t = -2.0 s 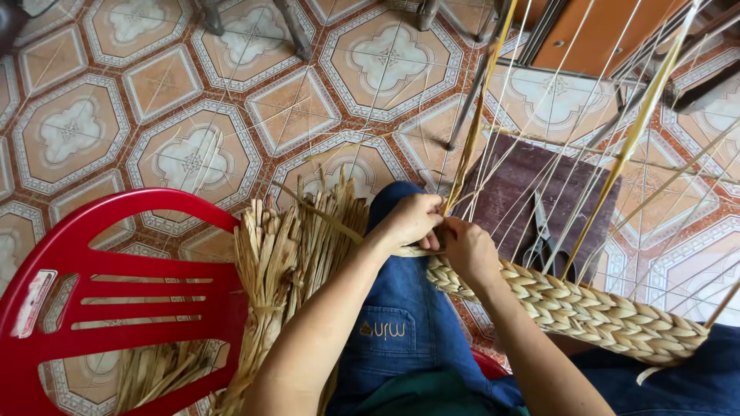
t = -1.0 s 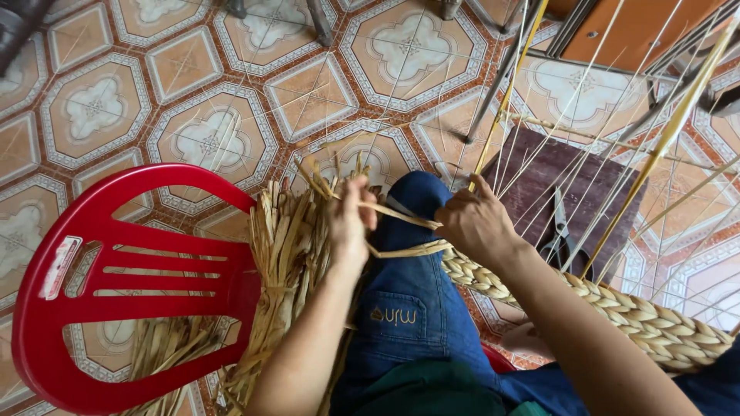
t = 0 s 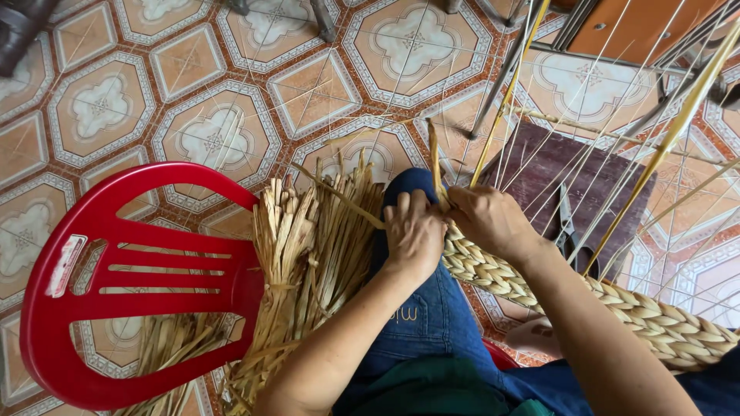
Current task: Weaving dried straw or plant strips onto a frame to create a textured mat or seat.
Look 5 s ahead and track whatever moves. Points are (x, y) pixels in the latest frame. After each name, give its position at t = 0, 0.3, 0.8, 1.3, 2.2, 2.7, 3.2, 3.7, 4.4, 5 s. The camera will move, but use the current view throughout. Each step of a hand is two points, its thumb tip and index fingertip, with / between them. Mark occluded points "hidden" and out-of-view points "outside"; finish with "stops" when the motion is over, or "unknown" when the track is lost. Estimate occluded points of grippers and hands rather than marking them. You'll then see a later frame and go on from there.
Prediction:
short dried straw strip: (436, 168) (466, 176) (472, 175) (440, 184) (495, 170) (513, 238) (569, 223) (549, 220) (583, 271) (538, 267)
long dried straw strip: (356, 208) (368, 194) (463, 198) (490, 193) (500, 312) (492, 321) (509, 327) (514, 333) (518, 330) (600, 216)
left hand: (442, 222)/(439, 218) (446, 217)/(445, 206) (456, 230)/(454, 205) (459, 220)/(458, 221) (469, 223)/(467, 222) (473, 227)/(474, 225) (466, 229)/(472, 222) (473, 220)/(476, 213) (472, 212)/(476, 210) (477, 229)/(481, 223)
right hand: (448, 211)/(458, 207) (461, 227)/(468, 224) (493, 219)/(488, 203) (485, 217)/(484, 202) (512, 315)/(511, 297) (550, 255)/(542, 254) (486, 214)/(487, 211) (504, 236)/(486, 235) (502, 256)/(516, 241) (499, 223)/(496, 214)

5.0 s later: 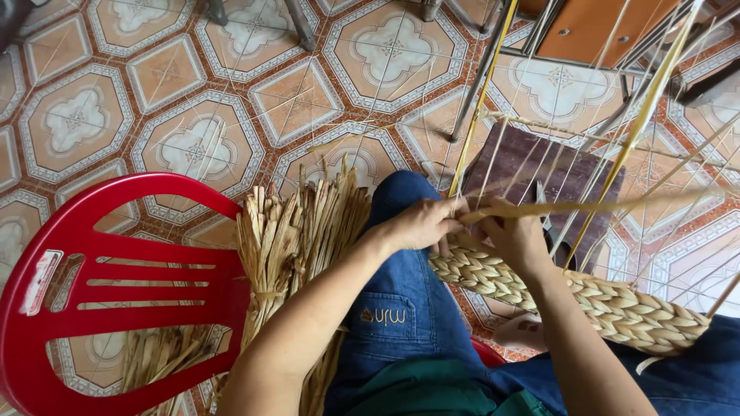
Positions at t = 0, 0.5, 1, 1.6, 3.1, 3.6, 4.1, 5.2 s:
wire frame with woven straw band: (572, 298) (574, 293) (558, 286) (570, 295) (565, 291) (576, 295) (566, 290) (571, 289)
short dried straw strip: (522, 260) (492, 259) hidden hidden (575, 265) (545, 280) (521, 292) (581, 227)
long dried straw strip: (578, 208) (607, 194) (646, 268) (645, 270) (658, 280) (592, 198) (532, 250) (698, 344)
left hand: (462, 226)/(466, 220) (463, 225)/(468, 228) (446, 184)/(443, 186) (486, 230)/(478, 230) (486, 219)/(485, 215) (490, 234)/(494, 224) (495, 235)/(501, 238) (507, 241)/(502, 239)
right hand: (483, 219)/(480, 210) (502, 232)/(498, 211) (522, 251)/(538, 243) (496, 230)/(501, 218) (513, 273)/(513, 260) (510, 230)/(516, 226) (546, 247)/(549, 224) (530, 251)/(525, 242)

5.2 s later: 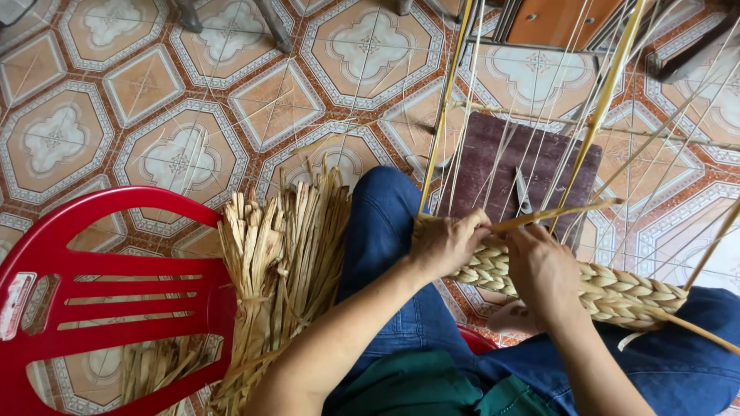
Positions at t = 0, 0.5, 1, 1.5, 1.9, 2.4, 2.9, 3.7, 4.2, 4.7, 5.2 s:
short dried straw strip: (555, 213) (519, 274) (518, 263) (513, 291) (523, 286) (524, 287) (518, 264) (553, 210) (556, 224) (534, 222) (538, 208)
long dried straw strip: (671, 319) (655, 354) (652, 344) (610, 212) (618, 199) (580, 269) (619, 270) (634, 267) (634, 267) (628, 258) (623, 266)
left hand: (486, 231)/(482, 230) (490, 232)/(492, 233) (487, 223)/(491, 202) (497, 233)/(492, 232) (501, 230)/(503, 229) (512, 225)/(518, 228) (502, 224)/(505, 208) (514, 230)/(515, 229) (509, 228)/(509, 230) (519, 231)/(512, 229) (520, 228)/(515, 225)
right hand: (507, 240)/(502, 231) (525, 238)/(527, 220) (518, 269)/(533, 256) (515, 243)/(511, 238) (571, 224)/(557, 219) (545, 267)/(570, 272) (526, 279)/(532, 271) (551, 236)/(542, 238) (542, 234)/(537, 235) (554, 238)/(546, 217) (521, 250)/(528, 241)

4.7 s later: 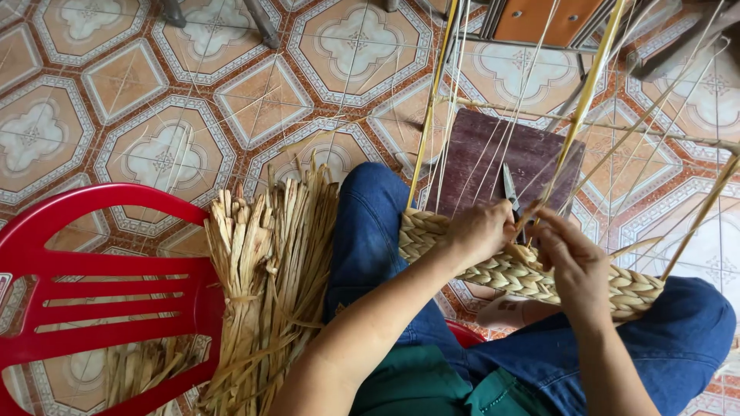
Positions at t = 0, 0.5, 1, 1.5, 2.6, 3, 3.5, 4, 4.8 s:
short dried straw strip: (526, 217) (531, 203) (520, 248) hidden hidden hidden hidden hidden hidden
long dried straw strip: (619, 251) (613, 259) (617, 251) (604, 252) (521, 314) (521, 314) (521, 314) (542, 336) (564, 370)
long pale straw strip: hidden hidden hidden hidden (302, 214) (437, 222) (627, 284) (678, 355) (659, 343)
left hand: (511, 226)/(504, 224) (513, 223)/(508, 220) (521, 232)/(524, 233) (369, 191)/(373, 184) (305, 233)/(296, 228) (414, 234)/(421, 227) (474, 238)/(473, 232) (516, 239)/(515, 231) (515, 227)/(511, 222)
right hand: (546, 233)/(538, 212) (513, 245)/(521, 236) (537, 248)/(543, 243) (564, 278)/(567, 268) (561, 250)/(559, 249) (517, 250)/(515, 220) (704, 276)/(685, 258) (560, 264)/(559, 249) (523, 282)/(532, 280)

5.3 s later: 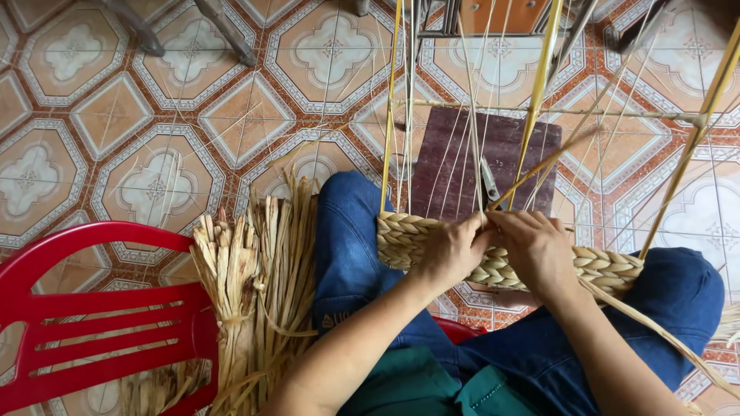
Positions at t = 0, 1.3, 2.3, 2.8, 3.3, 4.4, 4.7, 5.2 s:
long dried straw strip: (541, 168) (614, 249) (558, 307) (575, 313) (672, 274) (618, 258) (623, 263) (600, 294)
long pale straw strip: (642, 319) (549, 303) (644, 229) (684, 290) (704, 309) (713, 323) (726, 297) (685, 208)
left hand: (496, 233)/(492, 227) (489, 231)/(499, 218) (516, 235)/(517, 232) (531, 235)/(533, 233) (543, 255)/(537, 255) (517, 227)/(511, 225) (551, 258)/(557, 245) (545, 244)/(558, 236)
right hand: (505, 231)/(495, 214) (554, 267)/(532, 273) (609, 234)/(596, 237) (545, 256)/(560, 254) (558, 255)/(559, 245) (564, 269)/(581, 260) (569, 258)/(572, 248) (580, 227)/(579, 215)

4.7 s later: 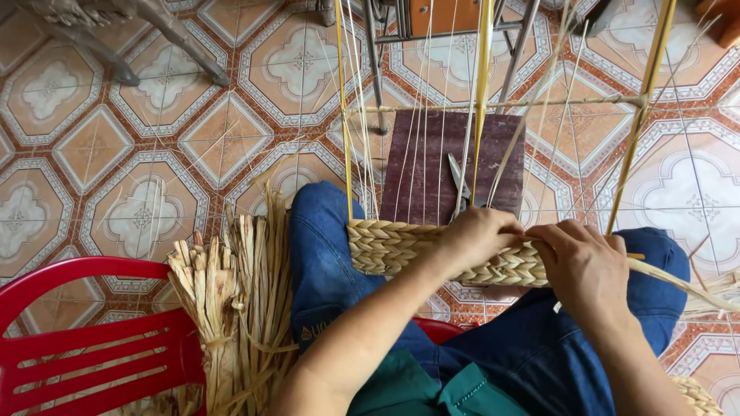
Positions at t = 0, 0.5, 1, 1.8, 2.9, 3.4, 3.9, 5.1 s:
long dried straw strip: (578, 245) (558, 278) (558, 290) (572, 208) hidden hidden hidden hidden
long pale straw strip: (653, 272) (604, 189) (635, 235) (662, 244) (644, 243) (516, 299) (516, 299) (610, 346)
dried straw strip: hidden hidden hidden hidden hidden (248, 243) (249, 231) (731, 323)
left hand: (518, 246)/(523, 233) (509, 234)/(520, 225) (525, 236)/(536, 228) (521, 232)/(518, 233) (499, 229)/(500, 210) (266, 251)/(268, 252) (247, 246)/(246, 244) (546, 239)/(540, 235)
right hand: (531, 245)/(534, 235) (538, 214)/(536, 202) (553, 242)/(559, 228) (551, 242)/(550, 230) (564, 261)/(572, 244) unknown

